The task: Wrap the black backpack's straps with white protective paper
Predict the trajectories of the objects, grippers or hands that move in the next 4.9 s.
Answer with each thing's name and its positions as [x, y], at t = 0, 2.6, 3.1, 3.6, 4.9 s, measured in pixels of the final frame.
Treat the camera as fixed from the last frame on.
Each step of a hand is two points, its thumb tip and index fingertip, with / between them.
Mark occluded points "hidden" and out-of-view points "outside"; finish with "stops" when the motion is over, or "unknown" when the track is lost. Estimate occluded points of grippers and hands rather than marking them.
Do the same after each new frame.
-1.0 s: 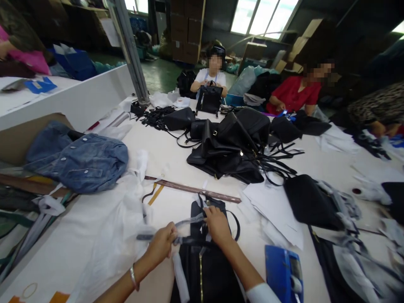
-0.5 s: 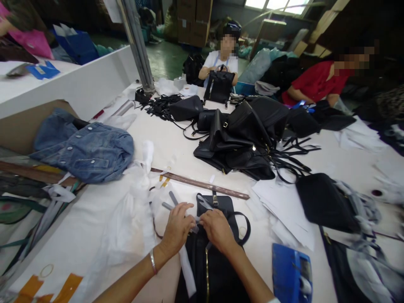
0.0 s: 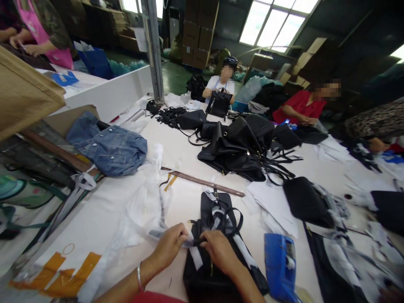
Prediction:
black backpack with straps: [221, 252] hidden hidden outside [227, 257]
white protective paper wrap: [186, 242] hidden hidden outside [181, 268]

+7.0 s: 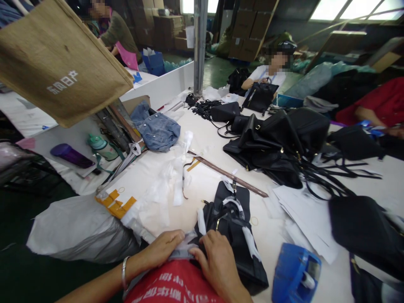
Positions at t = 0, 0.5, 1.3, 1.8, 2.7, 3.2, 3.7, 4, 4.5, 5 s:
black backpack with straps: [232, 240] [231, 241] [231, 242] [231, 243] [228, 245] [232, 241] [231, 231] [230, 225] [234, 221] [234, 220]
white protective paper wrap: [183, 250] [183, 250] [186, 250] [186, 252] [181, 252] [186, 249] [205, 224] [205, 218] [203, 217] [205, 214]
left hand: [184, 234]/[181, 247] [184, 236]/[177, 252] [186, 244]/[187, 244] [186, 247]/[185, 249] [180, 244]/[179, 250] [184, 243]/[182, 250] [201, 220]/[200, 223] [201, 212]/[201, 215] [201, 210]/[199, 215] [201, 209]/[200, 213]
right hand: [194, 249]/[200, 248] [196, 245]/[194, 249] [196, 243]/[194, 246] [195, 247]/[195, 244] [207, 239]/[203, 245] [207, 239]/[202, 242] [212, 223]/[208, 223] [214, 214]/[213, 216] [217, 221]/[217, 225] [212, 219]/[212, 220]

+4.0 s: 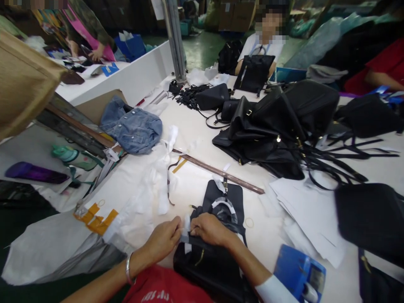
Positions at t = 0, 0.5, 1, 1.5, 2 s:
white protective paper wrap: [184, 237] [180, 238] [182, 234] [179, 230] [179, 226]
left hand: [179, 230]/[179, 234] [177, 230]/[176, 235] [177, 228]/[177, 233] [177, 224]/[175, 229] [177, 221]/[177, 226]
right hand: [196, 230]/[194, 232] [195, 243]/[196, 248] [189, 240]/[190, 240] [191, 236]/[190, 233] [198, 230]/[198, 228]

